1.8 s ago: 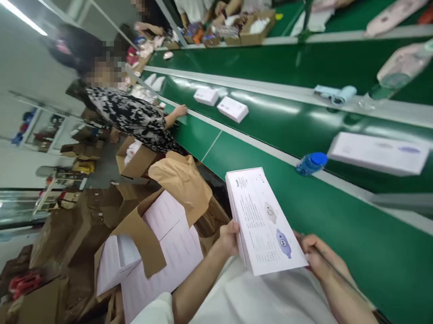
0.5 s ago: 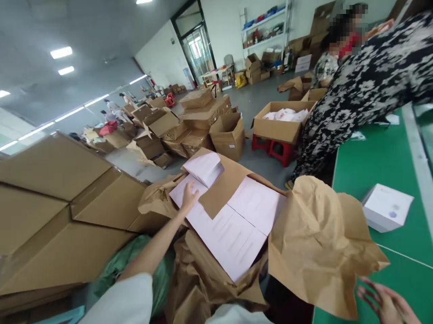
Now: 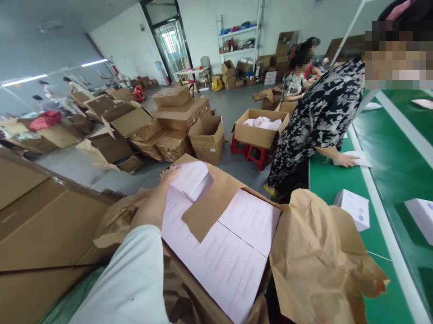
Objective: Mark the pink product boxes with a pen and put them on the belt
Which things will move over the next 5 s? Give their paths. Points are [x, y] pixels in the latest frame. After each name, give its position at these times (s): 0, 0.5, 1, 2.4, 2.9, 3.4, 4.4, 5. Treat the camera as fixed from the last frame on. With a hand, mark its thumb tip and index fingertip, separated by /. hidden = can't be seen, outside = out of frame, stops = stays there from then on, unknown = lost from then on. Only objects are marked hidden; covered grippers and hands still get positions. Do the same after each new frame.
pink product box: [194, 182] [197, 183] [198, 192] outside hidden hidden outside outside
clear pen with black cap: hidden [217, 208] [213, 211] hidden outside stops

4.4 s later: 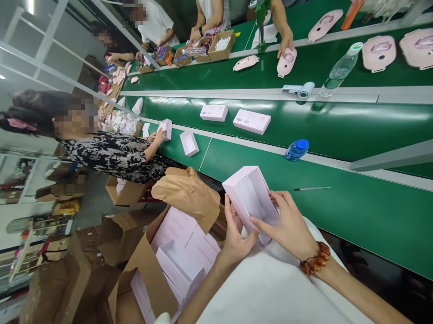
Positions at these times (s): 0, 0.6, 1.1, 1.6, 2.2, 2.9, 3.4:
pink product box: [251, 203] [248, 198] [256, 189] [258, 195] [262, 196] [274, 198] [282, 218]
left hand: [258, 228]/[223, 195] [256, 223]/[221, 191] [266, 229]/[228, 180] [253, 220]/[246, 182] [232, 206]/[240, 187] [266, 213]/[254, 171] [228, 191]/[239, 182]
right hand: [250, 215]/[264, 193] [250, 214]/[262, 188] [262, 209]/[273, 184] [271, 211]/[275, 186] [289, 200]/[286, 182] [261, 220]/[277, 187] [305, 214]/[275, 209]

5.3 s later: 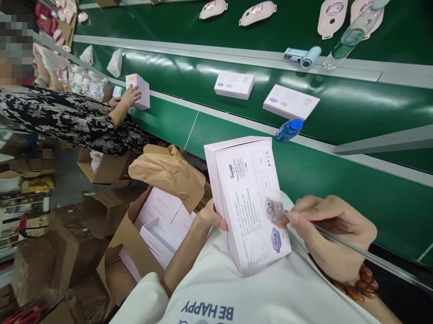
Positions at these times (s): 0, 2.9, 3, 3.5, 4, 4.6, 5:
pink product box: [249, 203] [153, 104] stops
pink product box: [160, 239] [153, 246] [158, 240] [201, 209] [222, 186] [225, 179] [225, 177]
clear pen with black cap: [352, 248] hidden [222, 169] [236, 197] [262, 181] [256, 177] [258, 182]
left hand: [229, 214]/[239, 200] [175, 247]/[155, 248] [171, 248]/[152, 248] [212, 213]/[201, 201] [240, 203]/[219, 187] [247, 198]/[219, 171] [244, 200]/[219, 171]

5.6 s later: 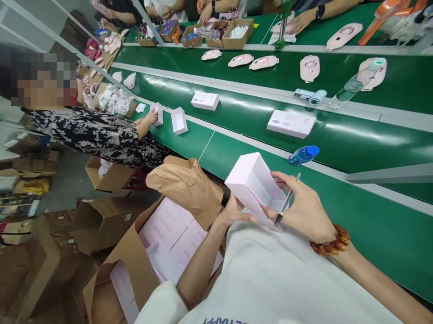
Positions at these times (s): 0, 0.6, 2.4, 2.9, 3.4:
pink product box: [257, 190] [269, 195] [278, 203] [275, 211] [271, 202]
clear pen with black cap: [287, 201] [303, 218] [362, 248] [330, 247] [369, 258]
left hand: [259, 219]/[250, 186] [254, 202]/[260, 186] [228, 183]/[244, 177] unknown
right hand: [263, 204]/[265, 177] [280, 208]/[288, 188] [304, 221]/[299, 189] [300, 228]/[294, 207] [319, 237]/[294, 227]

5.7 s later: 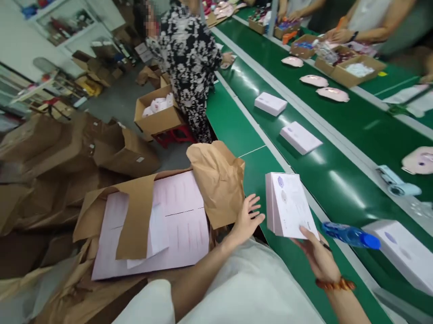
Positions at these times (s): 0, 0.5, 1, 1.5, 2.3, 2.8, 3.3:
pink product box: [290, 206] [238, 142] stops
pink product box: [158, 229] [154, 230] [189, 233] [255, 237] [293, 246] [292, 240] [291, 239]
clear pen with black cap: [323, 244] [295, 239] [266, 234] [289, 247] [316, 263] [305, 255] [312, 265]
left hand: [265, 216]/[258, 200] [166, 240]/[156, 226] unknown

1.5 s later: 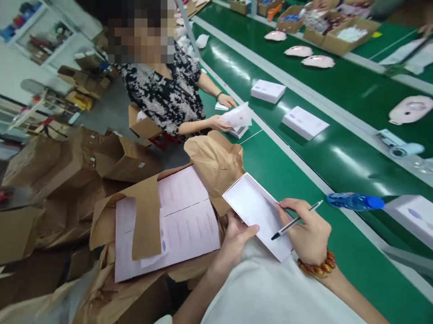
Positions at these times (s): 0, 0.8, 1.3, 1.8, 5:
pink product box: [260, 214] [293, 216] [292, 211] [292, 211] [300, 254]
clear pen with black cap: [296, 221] [325, 232] [314, 227] [322, 235] outside
left hand: [262, 226]/[243, 206] [295, 245]/[269, 204] [297, 245]/[273, 206] [291, 241]/[270, 210] [256, 273]/[272, 255]
right hand: [278, 205]/[275, 210] [312, 209]/[307, 213] [301, 208]/[299, 202] [287, 220]/[301, 196] [356, 263]/[384, 315]

